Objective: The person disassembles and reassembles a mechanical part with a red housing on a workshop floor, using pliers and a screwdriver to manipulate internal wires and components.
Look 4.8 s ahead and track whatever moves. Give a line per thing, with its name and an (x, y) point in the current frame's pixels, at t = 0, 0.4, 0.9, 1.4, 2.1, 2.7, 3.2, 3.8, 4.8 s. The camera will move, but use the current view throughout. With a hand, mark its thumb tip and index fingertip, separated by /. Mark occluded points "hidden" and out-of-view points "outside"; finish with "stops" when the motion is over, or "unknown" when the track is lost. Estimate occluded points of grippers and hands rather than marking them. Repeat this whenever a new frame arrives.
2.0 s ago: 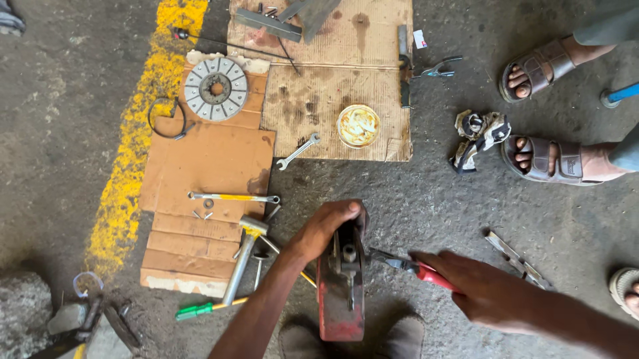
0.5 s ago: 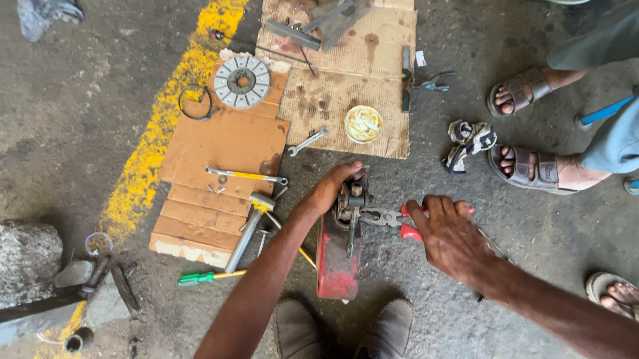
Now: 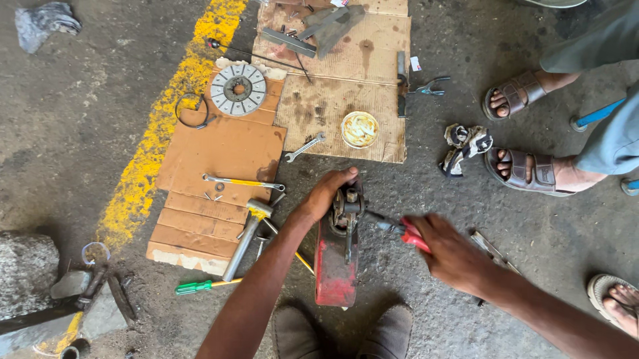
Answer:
red-handled pliers: (407, 232) (394, 251) (384, 243) (372, 234) stops
red metal housing with lever linkage: (338, 249) (335, 248) (350, 256) (339, 248) (332, 240) (334, 240) (334, 239) (336, 240) (338, 243)
small metal cotter pin: (218, 197) hidden hidden hidden (326, 223) (326, 219) hidden hidden hidden
left hand: (353, 170)/(354, 186) (325, 177)/(331, 174) (216, 203)/(213, 198) (226, 199)/(218, 197) (328, 229)/(336, 221) (326, 229)/(330, 217) (330, 234)/(329, 214) (337, 237)/(338, 224) (334, 229)/(329, 212)
right hand: (424, 248)/(404, 221) (396, 267)/(393, 254) (369, 245)/(378, 225) (378, 194)/(375, 186) (363, 205)/(358, 188) (364, 205)/(359, 189) (364, 203)/(360, 188) (363, 204)/(359, 190) (382, 200)/(376, 186)

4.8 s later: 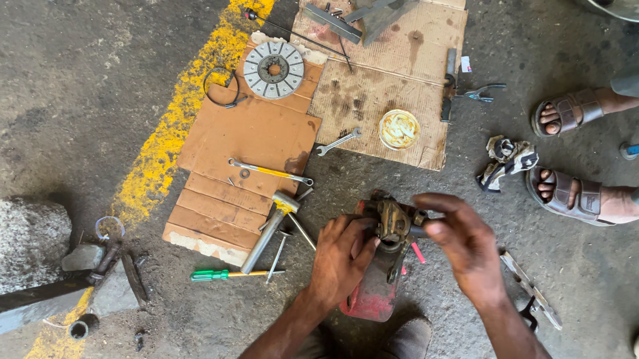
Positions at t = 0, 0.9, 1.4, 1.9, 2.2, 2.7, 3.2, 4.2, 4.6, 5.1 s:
red-handled pliers: (416, 253) (436, 260) (450, 264) (324, 225) (324, 231) (330, 232) (332, 231) (332, 227) (333, 228) (335, 232)
left hand: (374, 243)/(370, 223) (365, 238)/(365, 218) (420, 333)/(414, 274) (314, 248)/(322, 219) (315, 247)/(324, 232) (316, 242)/(320, 237) (320, 243)/(323, 237) (327, 241)/(328, 231) (325, 239)/(326, 234) (330, 253)/(326, 241)
right hand: (439, 222)/(431, 203) (397, 263)/(404, 253) (414, 327)/(433, 256) (418, 195)/(412, 176) (382, 188)/(379, 172) (395, 191)/(388, 177) stops

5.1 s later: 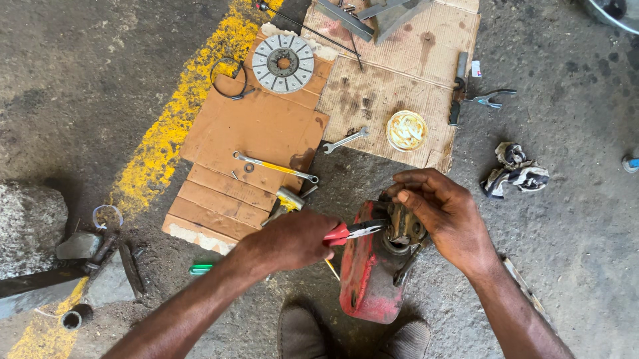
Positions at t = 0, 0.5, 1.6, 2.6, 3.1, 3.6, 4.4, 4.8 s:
red-handled pliers: (339, 234) (335, 243) (321, 256) (337, 252) (344, 272) (348, 280) (332, 248) (329, 249)
left hand: (334, 255)/(330, 243) (330, 266)/(331, 251) (334, 269)/(312, 278) (340, 266)/(342, 260) (345, 282)/(354, 279) (349, 288)/(364, 287) (326, 243)/(325, 235) (326, 241)/(330, 234)
right hand: (403, 196)/(396, 181) (400, 199)/(394, 183) (398, 197)/(393, 186) (407, 204)/(401, 191) (411, 206)/(411, 185) (375, 340)/(375, 326) (287, 277)/(291, 247) (279, 262)/(290, 236)

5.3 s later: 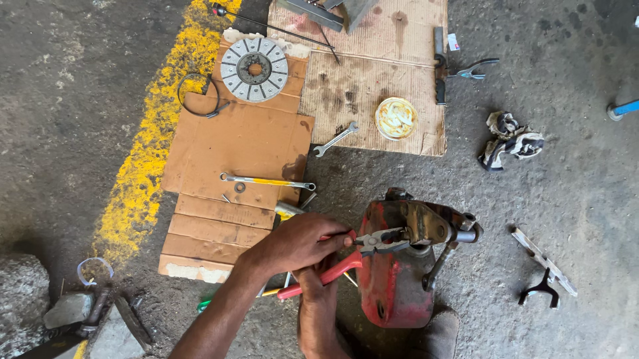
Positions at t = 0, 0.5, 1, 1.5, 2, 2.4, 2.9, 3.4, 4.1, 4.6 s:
red-handled pliers: (349, 251) (351, 245) (352, 243) (353, 255) (350, 256) (363, 262) (367, 260) (369, 264) (368, 285) (365, 279)
red metal housing with lever linkage: (399, 264) (399, 264) (399, 264) (404, 267) (404, 265) (410, 267) stops
left hand: (349, 244)/(345, 242) (363, 261)/(337, 250) (367, 273)/(340, 244) (473, 246)/(433, 219) (463, 238)/(428, 220) (470, 239)/(426, 214) (475, 241)/(429, 212) (475, 238)/(437, 210) (432, 245)/(401, 217) (428, 233)/(392, 235)
right hand: (299, 262)/(316, 236) (304, 263)/(319, 239) (306, 265)/(311, 241) (313, 264)/(318, 238) (331, 259)/(333, 241) (342, 279)/(349, 246) (344, 274)/(352, 245) (347, 276)/(353, 248) (349, 303)/(359, 258) (346, 301)/(353, 261)

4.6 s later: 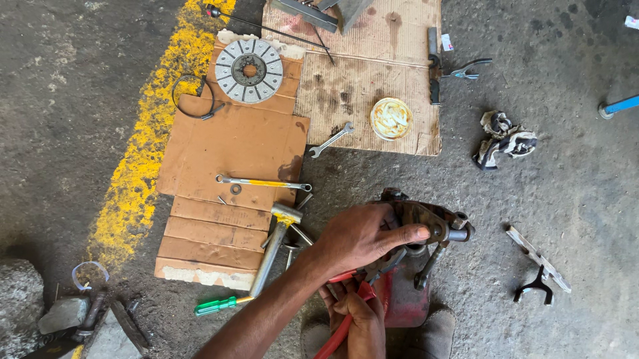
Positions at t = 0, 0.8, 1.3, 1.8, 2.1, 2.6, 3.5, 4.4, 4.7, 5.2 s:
red-handled pliers: (359, 282) (354, 273) (350, 273) (352, 287) (355, 284) (360, 289) (365, 277) (397, 291) (403, 288) (404, 290)
red metal housing with lever linkage: (403, 268) (403, 272) (404, 272) (404, 273) (403, 274) (406, 273) (406, 273) (385, 261) stops
left hand: (422, 236)/(386, 237) (446, 261)/(428, 219) (445, 261)/(431, 216) (444, 261)/(431, 215) (442, 261)/(430, 211) (443, 261)/(432, 212) (443, 257)/(435, 205) (447, 258)/(444, 200) stops
right hand: (341, 305)/(348, 264) (337, 280)/(343, 241) (333, 273)/(341, 250) (337, 305)/(333, 275) (338, 282)/(330, 272) (348, 282)/(343, 270) (345, 301)/(346, 251) (386, 303)/(381, 286) (391, 289)/(386, 287) (394, 284)/(385, 291)

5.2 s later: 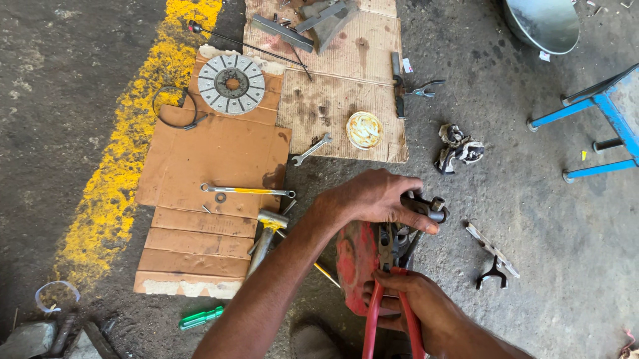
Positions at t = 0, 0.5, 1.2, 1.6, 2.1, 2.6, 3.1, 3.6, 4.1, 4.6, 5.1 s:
red-handled pliers: (387, 275) (383, 292) (346, 279) (343, 295) (345, 293) (349, 294) (354, 291) (361, 305) (465, 278) (461, 260) (462, 278)
red metal housing with lever linkage: (368, 252) (373, 253) (381, 261) (383, 264) (387, 263) (387, 261) (382, 262) (387, 254) (389, 246) (401, 246) (400, 241)
left hand: (427, 235)/(414, 192) (431, 237)/(413, 196) (408, 241)/(403, 210) (406, 245)/(401, 200) (411, 246)/(408, 204) (410, 246)/(405, 209) (407, 239)/(411, 199) (422, 232)/(414, 203) (433, 205)/(406, 182) (457, 205)/(429, 189) (464, 193)/(441, 172)
right hand: (378, 270)/(370, 279) (370, 302)/(362, 294) (340, 306)/(333, 265) (335, 324)/(337, 275) (338, 318)/(340, 268) (346, 315)/(346, 264) (352, 321)/(347, 266) (362, 313)/(339, 297) (447, 286)/(451, 254) (457, 275)/(448, 253) (457, 289)/(450, 257)

